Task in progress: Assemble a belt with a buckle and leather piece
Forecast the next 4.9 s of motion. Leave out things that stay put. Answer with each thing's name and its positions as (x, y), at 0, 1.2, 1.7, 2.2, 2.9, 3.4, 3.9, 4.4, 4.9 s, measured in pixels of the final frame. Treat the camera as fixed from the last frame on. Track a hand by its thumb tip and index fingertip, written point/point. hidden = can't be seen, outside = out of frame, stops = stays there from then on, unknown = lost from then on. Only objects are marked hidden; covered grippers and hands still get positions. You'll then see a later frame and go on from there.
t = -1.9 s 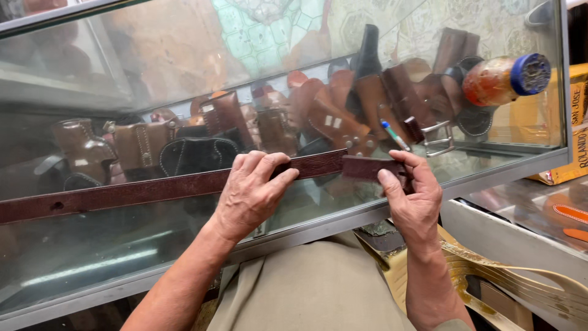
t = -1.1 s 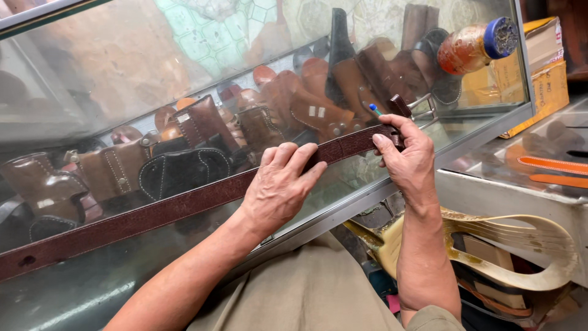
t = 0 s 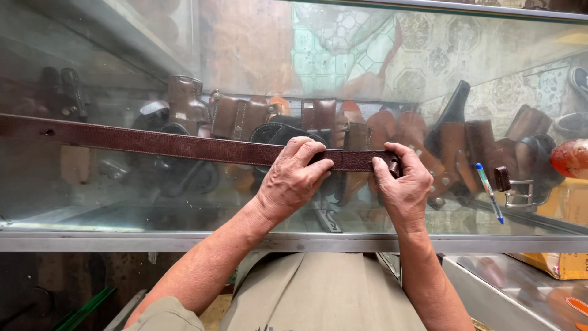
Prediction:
long dark brown leather belt strap: (179, 146) (184, 145) (183, 145) (189, 146) (184, 146) (185, 147) (191, 147) (243, 149) (261, 148)
short brown leather piece: (366, 161) (370, 161) (368, 161) (375, 167) (373, 161) (374, 162) (375, 163) (442, 157) (439, 160)
left hand: (332, 166)/(329, 161) (325, 190)/(329, 167) (338, 191)/(345, 166) (339, 192)/(345, 168) (336, 197)/(344, 174) (338, 198)/(344, 172) (318, 166)/(318, 161) (378, 163)/(370, 163) (362, 168)/(374, 160)
right hand: (378, 160)/(387, 146) (378, 161)/(386, 147) (376, 162)/(385, 147) (394, 164)/(402, 143) (388, 157)/(391, 138) (389, 159)/(391, 139) (396, 159)/(396, 142) (465, 162)/(469, 153) (457, 171)/(464, 170)

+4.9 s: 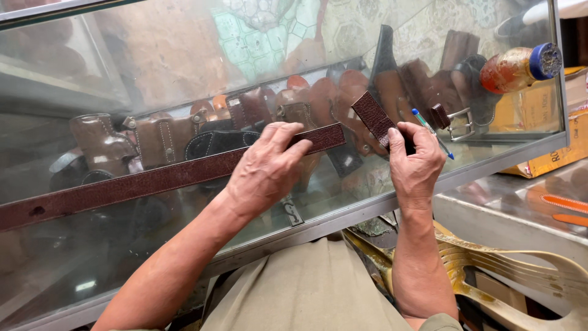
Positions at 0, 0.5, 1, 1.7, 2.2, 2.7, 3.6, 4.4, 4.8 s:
long dark brown leather belt strap: (179, 176) (180, 173) (209, 168) (216, 168) (212, 168) (201, 173) (178, 177) stops
silver metal buckle: (459, 124) (459, 124) (459, 124) (459, 124) (460, 125) (471, 126) (330, 139) stops
left hand: (296, 158)/(304, 146) (272, 158)/(276, 151) (282, 157)/(284, 153) (283, 158)/(287, 154) (283, 158)/(287, 149) (290, 165)/(286, 139) (290, 163)/(288, 140) (318, 145)/(313, 131) (313, 144)/(309, 150)
right hand: (392, 127)/(399, 124) (393, 128)/(399, 124) (395, 127)/(400, 121) (498, 141)/(499, 141) (464, 121)/(473, 123) (476, 128)/(486, 116) (340, 129)/(341, 118) (342, 130)/(345, 116) (346, 138)/(346, 124)

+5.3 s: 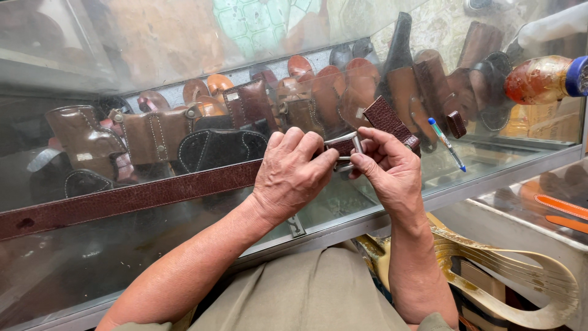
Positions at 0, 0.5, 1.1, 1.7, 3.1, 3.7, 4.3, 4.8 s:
long dark brown leather belt strap: (175, 188) (177, 189) (174, 189) (173, 189) (173, 188) (180, 184) (203, 179) (199, 194)
silver metal buckle: (344, 151) (344, 154) (346, 154) (345, 153) (344, 156) (344, 186) (354, 183) (470, 184)
left hand: (327, 156)/(325, 159) (335, 155)/(328, 159) (311, 173)/(319, 135) (309, 171)/(309, 147) (308, 172)/(309, 146) (309, 172)/(310, 147) (336, 161)/(329, 148) (326, 165)/(330, 148)
right hand: (356, 156)/(360, 129) (350, 167)/(355, 149) (355, 156)/(357, 151) (353, 152)/(355, 148) (352, 157)/(355, 153) (353, 187)/(353, 183) (362, 183)/(361, 180) (483, 164)/(474, 167)

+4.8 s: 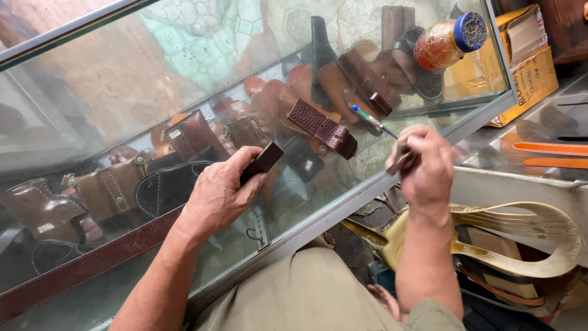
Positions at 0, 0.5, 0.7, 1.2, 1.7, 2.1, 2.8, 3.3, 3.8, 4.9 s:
long dark brown leather belt strap: (142, 236) (135, 239) (122, 247) (129, 241) (145, 227) (130, 236) (130, 236) (130, 236) (143, 228) (155, 218)
short brown leather piece: (322, 128) (322, 128) (322, 128) (322, 128) (322, 128) (322, 128) (322, 128) (322, 128) (323, 124) (341, 185)
silver metal buckle: (398, 158) (384, 124) (386, 125) (358, 161) (314, 176) stops
glass jar of amber glue: (439, 46) (439, 46) (439, 46) (439, 46) (439, 46) (421, 42) (234, 122) stops
blue jar lid: (470, 31) (470, 31) (470, 31) (470, 31) (470, 31) (459, 29) (276, 74) (345, 75) (339, 74) (339, 74)
blue-capped ballpoint pen: (375, 122) (372, 114) (370, 116) (366, 119) (363, 130) stops
left hand: (262, 177)/(263, 159) (262, 176)/(261, 157) (260, 175)/(264, 156) (272, 177)/(278, 161) (289, 167)/(291, 125) (246, 160)/(228, 118) (253, 146)/(228, 100) (230, 159)/(209, 149) (255, 184)/(244, 162) (318, 174)/(313, 168)
right hand: (406, 137)/(400, 141) (369, 119)/(386, 115) (375, 122)/(387, 112) (364, 144)/(362, 134) (441, 52)/(499, 5) (425, 48)/outside (259, 111)/(254, 65) (327, 92)/(355, 47) (332, 149)/(345, 123) (374, 200)/(358, 200)

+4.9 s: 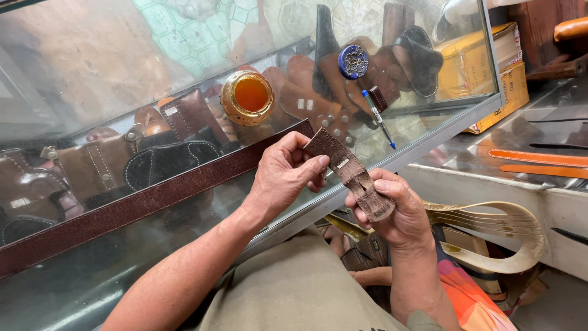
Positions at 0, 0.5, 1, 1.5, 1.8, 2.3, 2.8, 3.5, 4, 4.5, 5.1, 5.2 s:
long dark brown leather belt strap: (156, 197) (156, 197) (156, 197) (156, 197) (156, 197) (156, 197) (156, 197) (156, 197) (146, 210) (153, 219) (158, 221) (159, 219)
short brown leather piece: (347, 172) (344, 167) (344, 178) (340, 179) (333, 183) (323, 179) (325, 180) (332, 188) (359, 125) (348, 118) (340, 119) (337, 119)
left hand: (328, 159)/(322, 153) (328, 169)/(322, 165) (326, 167)/(324, 163) (335, 181)/(331, 160) (327, 188)/(321, 172) (314, 182)/(309, 167) (312, 185)/(306, 165) (318, 198)/(318, 192) (243, 184)/(237, 166) (252, 176)/(253, 177) (244, 169)/(255, 176) (248, 169)/(258, 170)
right hand: (379, 187)/(363, 187) (373, 187)/(361, 174) (365, 193)/(354, 187) (351, 195)/(348, 193) (348, 188)/(345, 193) (336, 203)/(333, 193) (347, 190)/(345, 177) (354, 179)/(358, 172) (378, 136)/(388, 136) (368, 133)/(379, 135) (363, 135)/(372, 139) (362, 134)/(371, 141)

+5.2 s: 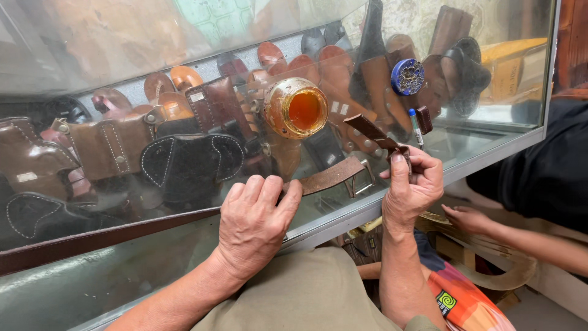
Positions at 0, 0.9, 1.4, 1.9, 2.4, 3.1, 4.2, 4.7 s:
long dark brown leather belt strap: (175, 220) (189, 216) (188, 200) (188, 200) (188, 200) (188, 200) (188, 200) (193, 198)
short brown leather piece: (379, 137) (382, 143) (396, 171) (383, 199) (381, 201) (383, 207) (385, 192) (381, 190)
left hand: (281, 184)/(291, 185) (287, 179)/(299, 175) (322, 193)/(330, 179) (350, 190)/(357, 177) (366, 208)/(360, 182) (369, 205)/(361, 183) (359, 207)/(360, 182) (332, 167)/(337, 162)
right hand: (401, 155)/(409, 164) (402, 157)/(412, 155) (423, 174)/(420, 165) (400, 203)/(399, 189) (394, 203)/(398, 193) (396, 214)/(398, 199) (423, 200)/(422, 187) (412, 184)/(412, 177)

